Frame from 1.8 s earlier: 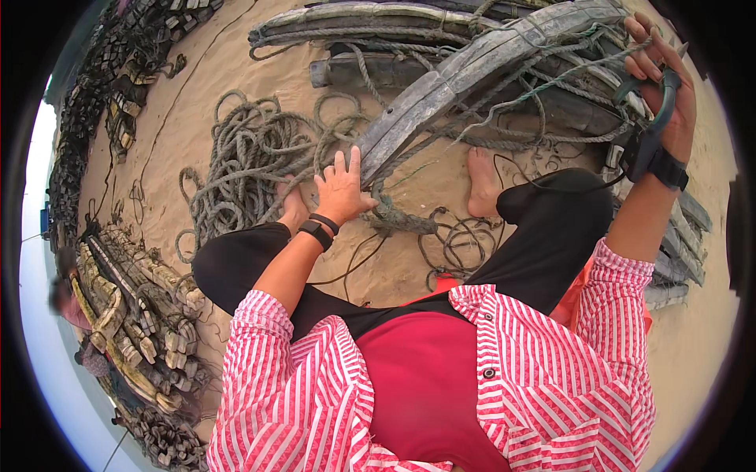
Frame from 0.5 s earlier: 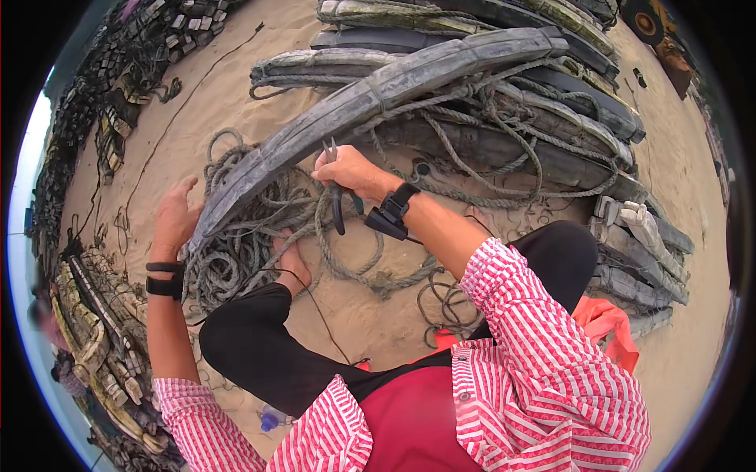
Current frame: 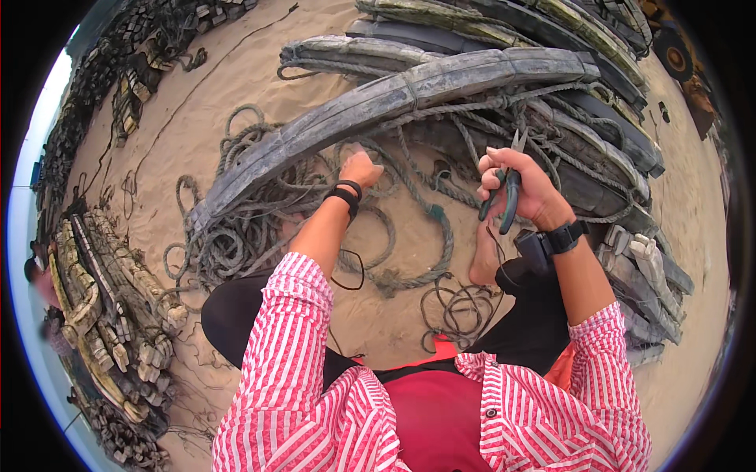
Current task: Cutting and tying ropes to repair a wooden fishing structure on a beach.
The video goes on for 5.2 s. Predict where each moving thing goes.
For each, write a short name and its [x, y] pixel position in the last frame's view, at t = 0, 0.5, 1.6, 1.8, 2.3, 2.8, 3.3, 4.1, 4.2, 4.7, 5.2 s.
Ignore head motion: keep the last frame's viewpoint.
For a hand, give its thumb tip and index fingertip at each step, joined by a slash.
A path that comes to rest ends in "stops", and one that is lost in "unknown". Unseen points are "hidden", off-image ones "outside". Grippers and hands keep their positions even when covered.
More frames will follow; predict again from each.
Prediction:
curved grey slat bundle: [384, 97] [401, 93] [397, 192] [399, 195] [398, 205] [400, 206] [392, 196] [394, 192] [394, 186] [396, 202] [394, 203]
dark-handled scissors: [509, 181] [495, 175] [445, 182] [446, 195] [429, 242] [425, 239] [426, 231] [422, 236] [421, 228] [426, 248] [422, 241]
thick grey-green rope: [425, 112] [438, 107] [398, 218] [397, 225] [392, 244] [394, 244] [387, 239] [390, 232] [390, 225] [389, 246] [393, 238]
thin binding twine: [411, 92] [408, 95] [383, 201] [390, 204] [398, 215] [398, 216] [394, 208] [397, 204] [397, 197] [398, 212] [398, 213]
left hand: [383, 174]/[367, 155] [423, 141]/[407, 129] [366, 218]/[384, 236] [380, 233]/[396, 243] [394, 259]/[392, 248] [393, 244]/[394, 246] [389, 232]/[398, 248] [394, 247]/[387, 244] [393, 235]/[389, 227] [393, 246]/[397, 245] [396, 246]/[391, 244]
right hand: [493, 150]/[490, 164] [484, 162]/[477, 159] [444, 201]/[435, 185] [447, 216]/[436, 199] [455, 255]/[430, 229] [447, 248]/[429, 233] [447, 244]/[425, 221] [428, 246]/[430, 246] [429, 245]/[422, 238] [448, 257]/[429, 239] [440, 254]/[427, 236]

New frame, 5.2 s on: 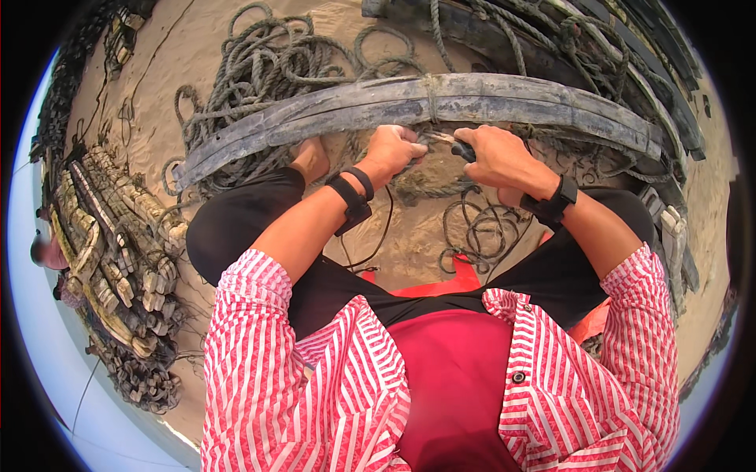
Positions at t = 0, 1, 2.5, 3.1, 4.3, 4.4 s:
dark-handled scissors: [458, 145] [467, 158] [459, 148] [462, 139] [473, 129] [472, 129]
left hand: [425, 148]/[419, 146] [417, 126]/[425, 142] [427, 146]/[430, 141] [421, 145]/[426, 136] [384, 142]/[388, 140] [387, 140]/[390, 138]
right hand: [479, 163]/[464, 141] [492, 172]/[480, 157] [470, 167]/[452, 156] [488, 155]/[466, 131] [491, 140]/[480, 122] [490, 140]/[480, 124]

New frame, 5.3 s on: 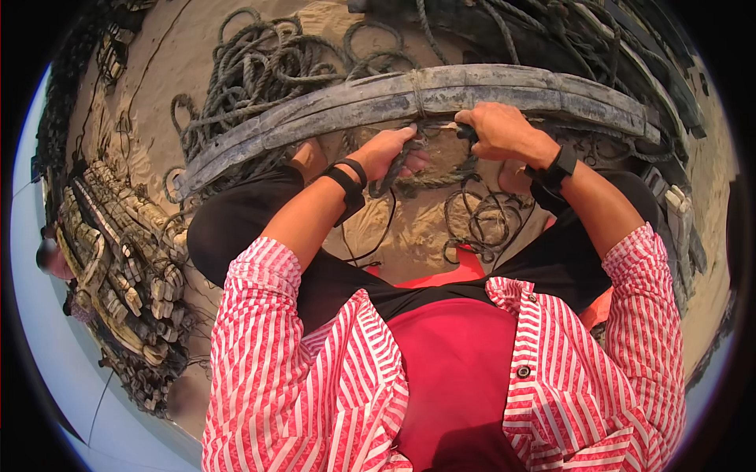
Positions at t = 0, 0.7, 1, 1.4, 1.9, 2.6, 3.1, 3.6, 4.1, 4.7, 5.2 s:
curved grey slat bundle: [421, 92] [419, 90] [417, 91] [408, 86] [408, 80] [402, 83] [407, 75] [407, 80] [410, 74] [409, 72] [405, 59]
dark-handled scissors: [462, 129] [459, 128] [447, 136] [455, 125] [449, 123] [460, 115] [464, 107] [463, 115] [461, 102] [446, 100] [462, 92]
thick grey-green rope: [413, 142] [416, 127] [415, 128] [408, 122] [400, 113] [400, 119] [404, 109] [410, 115] [423, 109] [412, 111] [409, 96]
thin binding twine: [419, 104] [419, 102] [417, 102] [414, 100] [413, 93] [402, 100] [407, 93] [410, 96] [408, 88] [408, 87] [407, 79]
left hand: [416, 130]/[423, 142] [429, 135]/[423, 127] [430, 136]/[424, 138] [421, 128]/[416, 126] [422, 124]/[418, 119] [371, 125]/[363, 129] [360, 114]/[360, 121] [401, 112]/[394, 116] [416, 108]/[411, 121] [408, 103]/[411, 115] [403, 98]/[408, 106]
right hand: [482, 141]/[469, 126] [485, 139]/[462, 117] [467, 154]/[457, 142] [476, 141]/[455, 113] [462, 148]/[444, 124] [479, 126]/[461, 105] [484, 118]/[466, 97] [481, 126]/[461, 102] [485, 119]/[459, 87] [474, 112]/[454, 91] [469, 115]/[452, 89]

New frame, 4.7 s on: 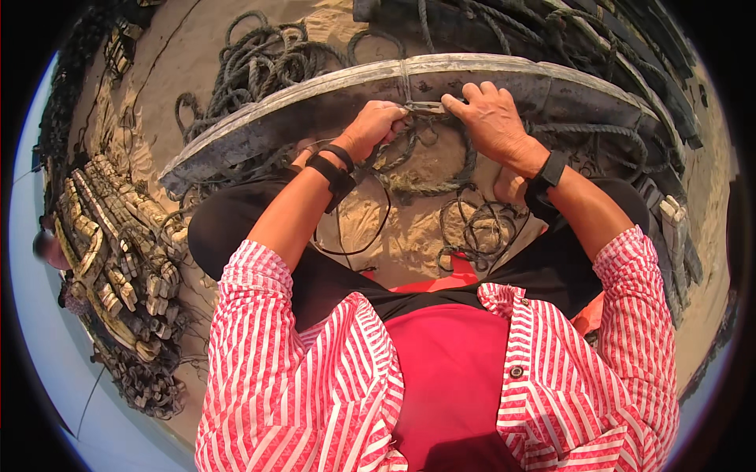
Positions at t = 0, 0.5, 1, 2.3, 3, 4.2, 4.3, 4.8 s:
curved grey slat bundle: [410, 80] [406, 68] [409, 73] [414, 76] [422, 79] [432, 112] [432, 102] [428, 73]
dark-handled scissors: [444, 109] [460, 101] [446, 111] [450, 121] [446, 106] [483, 88] [476, 86] [487, 78]
thick grey-green rope: [411, 118] [409, 104] [412, 114] [415, 119] [412, 110] [467, 137] [457, 132] [443, 93]
thin binding twine: [408, 94] [407, 87] [411, 87] [409, 81] [405, 83] [409, 97] [408, 92] [402, 66]
left hand: [407, 110]/[410, 122] [403, 105]/[408, 113] [408, 107]/[415, 108] [411, 101]/[407, 96] [406, 91]/[406, 91] [421, 143]/[429, 123] [416, 125]/[424, 106] [408, 85]/[413, 75]
right hand: [471, 120]/[452, 100] [466, 123]/[451, 97] [452, 134]/[443, 108] [453, 136]/[437, 126] [448, 130]/[436, 108] [494, 106]/[491, 91] [488, 110]/[484, 89] [502, 90]/[499, 85]

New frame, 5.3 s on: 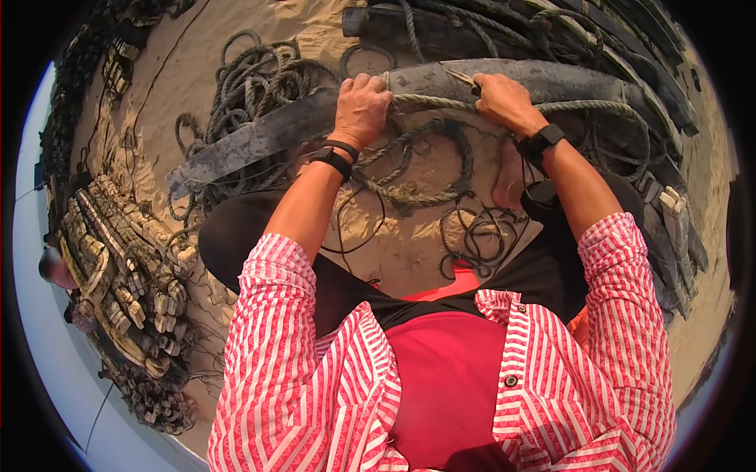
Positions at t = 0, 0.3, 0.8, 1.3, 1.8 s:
thick grey-green rope: [428, 100] [427, 103] [422, 102] [406, 95] [400, 98]
thin binding twine: [387, 83] [390, 82] [386, 93] [339, 87] [373, 119]
left hand: [385, 103]/[389, 100] [384, 102]/[385, 98] [380, 99]/[394, 91] [278, 56]/[287, 53] [361, 116]/[351, 117]

